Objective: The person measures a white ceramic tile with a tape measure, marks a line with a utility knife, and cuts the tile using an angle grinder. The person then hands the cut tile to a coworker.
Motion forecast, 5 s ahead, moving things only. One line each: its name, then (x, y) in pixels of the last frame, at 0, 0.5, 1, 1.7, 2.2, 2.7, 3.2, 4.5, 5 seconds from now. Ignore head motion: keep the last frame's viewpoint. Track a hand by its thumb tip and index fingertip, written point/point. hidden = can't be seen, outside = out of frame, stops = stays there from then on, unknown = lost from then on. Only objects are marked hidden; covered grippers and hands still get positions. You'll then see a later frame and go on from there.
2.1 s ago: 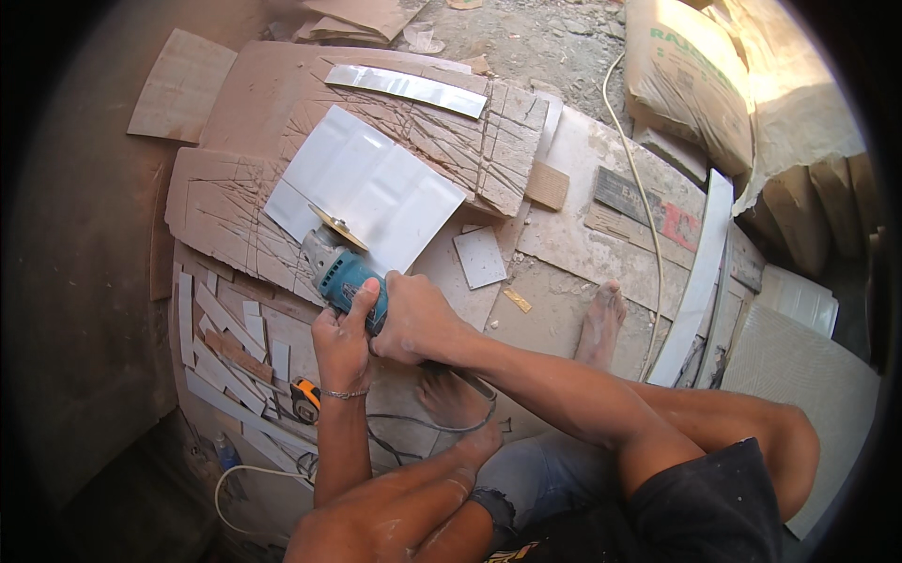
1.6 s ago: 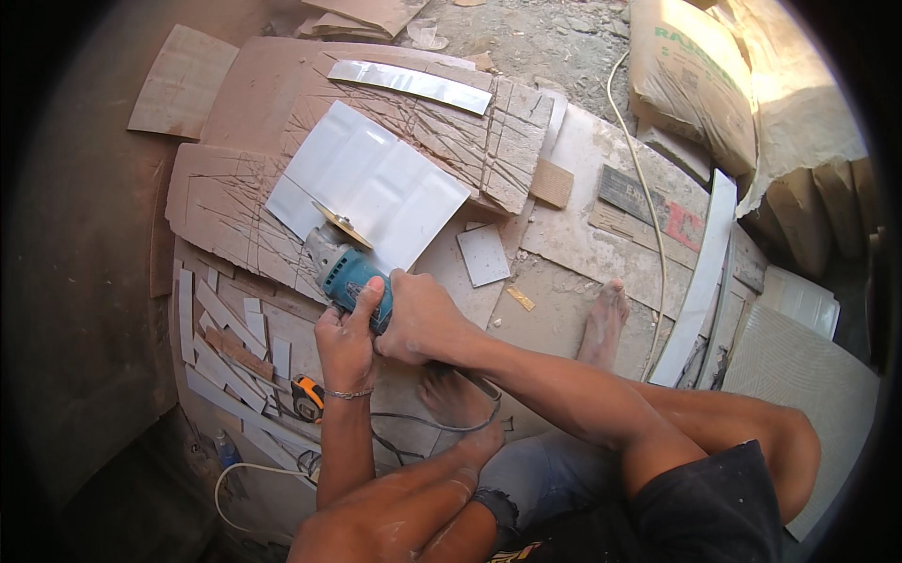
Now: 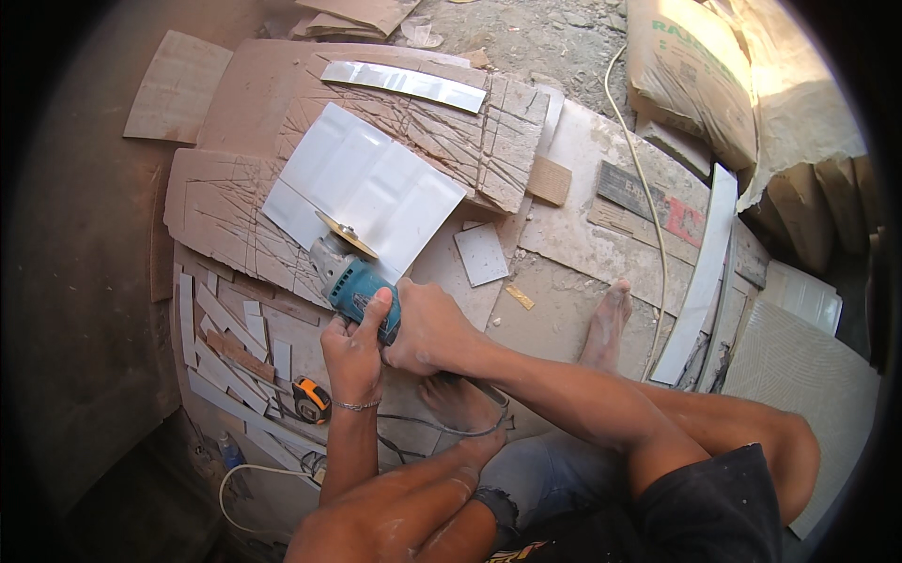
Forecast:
teal angle grinder: (352, 286) (355, 288) (359, 290) (363, 292) (366, 295) (368, 296) (372, 299) (380, 307) (382, 311)
left hand: (382, 293)/(378, 298) (386, 297)/(379, 300) (389, 299)/(384, 302) (392, 303)/(387, 306) (397, 307)/(390, 311) (401, 308)/(394, 312) (403, 310)/(397, 316) (412, 318)/(407, 320) (415, 323)/(410, 325)
right hand: (394, 342)/(412, 310) (398, 346)/(414, 312) (400, 345)/(417, 315) (405, 351)/(421, 320) (403, 359)/(425, 322) (412, 356)/(428, 325) (417, 359)/(431, 327) (425, 371)/(438, 333) (431, 374)/(443, 336)

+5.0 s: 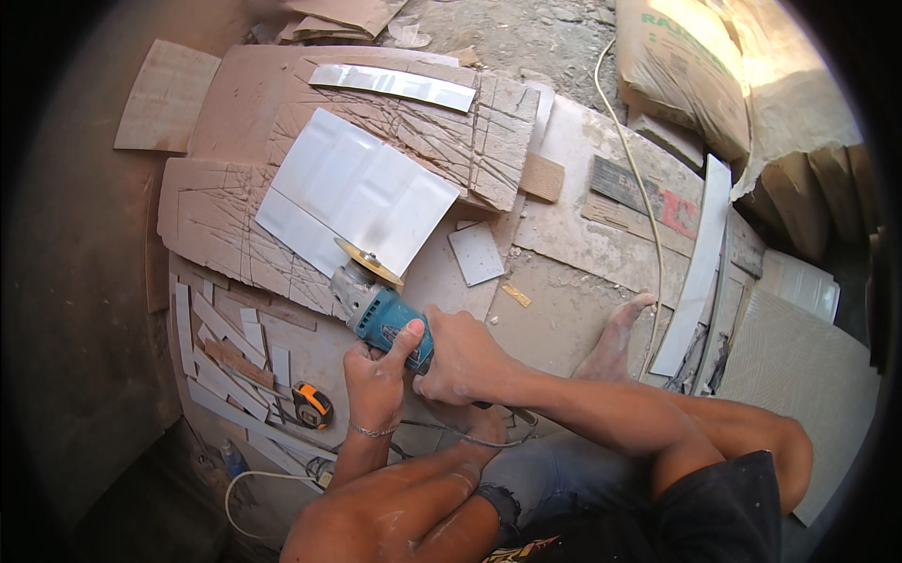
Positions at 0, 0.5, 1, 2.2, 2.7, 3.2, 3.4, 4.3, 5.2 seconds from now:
teal angle grinder: (379, 314) (383, 317) (387, 320) (382, 318) (460, 179) (465, 192) (461, 194) (440, 205) (440, 206)
white ceramic tile strip: (306, 236) (306, 236) (306, 236) (306, 236) (297, 255) (277, 247) (282, 243) (234, 243) (269, 243)
left hand: (413, 325)/(407, 327) (418, 328)/(412, 329) (424, 331)/(418, 332) (418, 333)/(407, 326) (399, 290)/(346, 261) (361, 287)/(331, 268) (330, 272)/(288, 262) (233, 236)/(246, 235) (268, 249)/(286, 242)
right hand: (430, 376)/(441, 337) (433, 377)/(444, 339) (435, 382)/(448, 342) (428, 379)/(442, 341) (459, 265)/(477, 233) (463, 274)/(480, 242) (459, 276)/(475, 245) (443, 286)/(456, 257) (444, 284)/(457, 258)

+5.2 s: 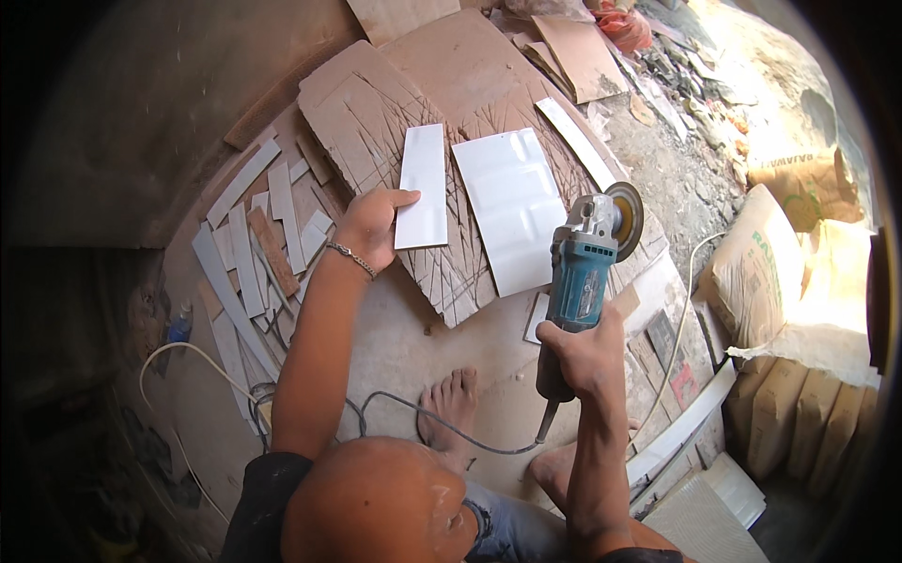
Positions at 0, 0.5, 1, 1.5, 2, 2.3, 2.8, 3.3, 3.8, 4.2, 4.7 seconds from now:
teal angle grinder: (582, 273) (571, 269) (563, 267) (558, 270) (542, 277) (520, 281) (508, 263) (571, 218) (545, 173) (532, 172) (526, 178)
white ceramic tile strip: (423, 186) (414, 185) (413, 203) (413, 203) (413, 203) (413, 203) (413, 203) (413, 203) (417, 184) (418, 192) (408, 187)
left hand: (416, 189)/(424, 195) (430, 230)/(387, 217) (481, 286)/(456, 262) (549, 322)/(519, 252) (529, 321)/(505, 267) (510, 319)/(490, 279) (500, 313)/(477, 271) (590, 262)/(571, 255) (440, 214)/(395, 193) (437, 235)/(385, 211) (420, 232)/(383, 222)
right hand: (546, 326)/(563, 315) (535, 323)/(555, 311) (525, 322)/(548, 311) (524, 321)/(532, 294) (510, 322)/(522, 304) (498, 322)/(518, 312) (481, 315)/(510, 301) (549, 276)/(575, 255) (527, 219)/(561, 202) (518, 218)/(552, 195) (509, 230)/(567, 195)

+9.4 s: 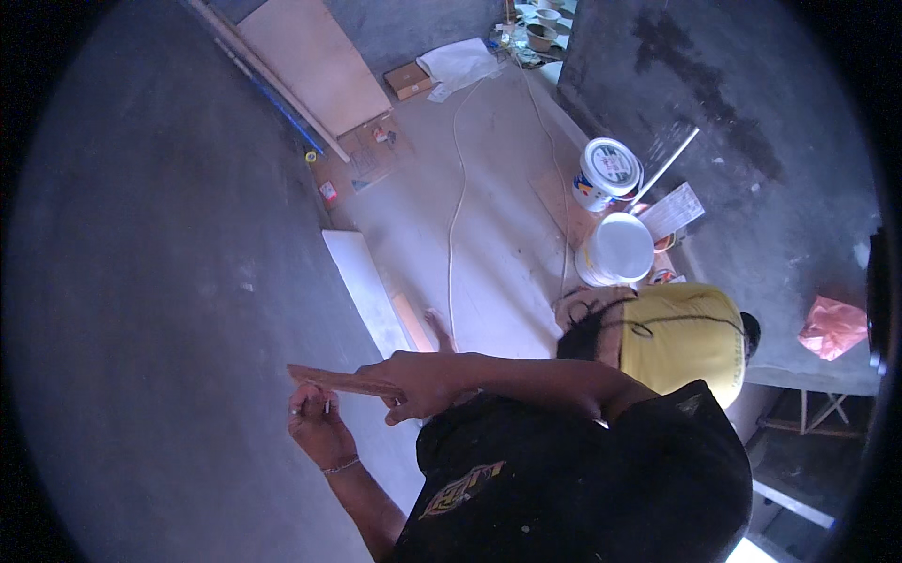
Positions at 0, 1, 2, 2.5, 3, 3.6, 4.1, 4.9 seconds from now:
white ceramic tile strip: (348, 383) (445, 73) outside outside outside outside outside outside
left hand: (316, 390)/(311, 386) (431, 22)/(430, 28) outside outside outside outside outside outside/(458, 1)
right hand: (391, 421)/(357, 390) (458, 39)/(453, 30) outside outside outside outside outside outside

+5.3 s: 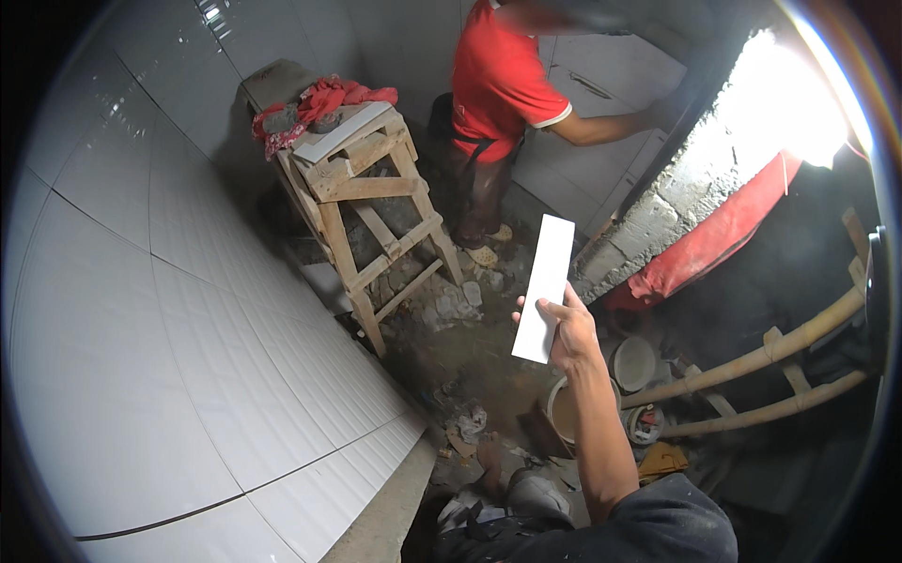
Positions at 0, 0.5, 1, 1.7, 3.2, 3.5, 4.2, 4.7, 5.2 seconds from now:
white ceramic tile strip: (544, 289) (554, 301) (554, 291) (568, 292) (594, 139) stops
left hand: (395, 436)/(383, 434) (408, 439)/(398, 439) (415, 440)/(406, 441) (420, 437)/(413, 439) (424, 419)/(418, 423) (434, 417)/(428, 422) (401, 363)/(400, 365) (383, 308)/(384, 312) (387, 311)/(382, 312)
right hand: (541, 303)/(542, 276) (546, 298)/(544, 283) (536, 286)/(535, 271) (548, 280)/(546, 275) (713, 176)/(750, 194) (711, 194)/(749, 211) (713, 228)/(727, 221) (690, 200)/(733, 220) (676, 206)/(735, 223)

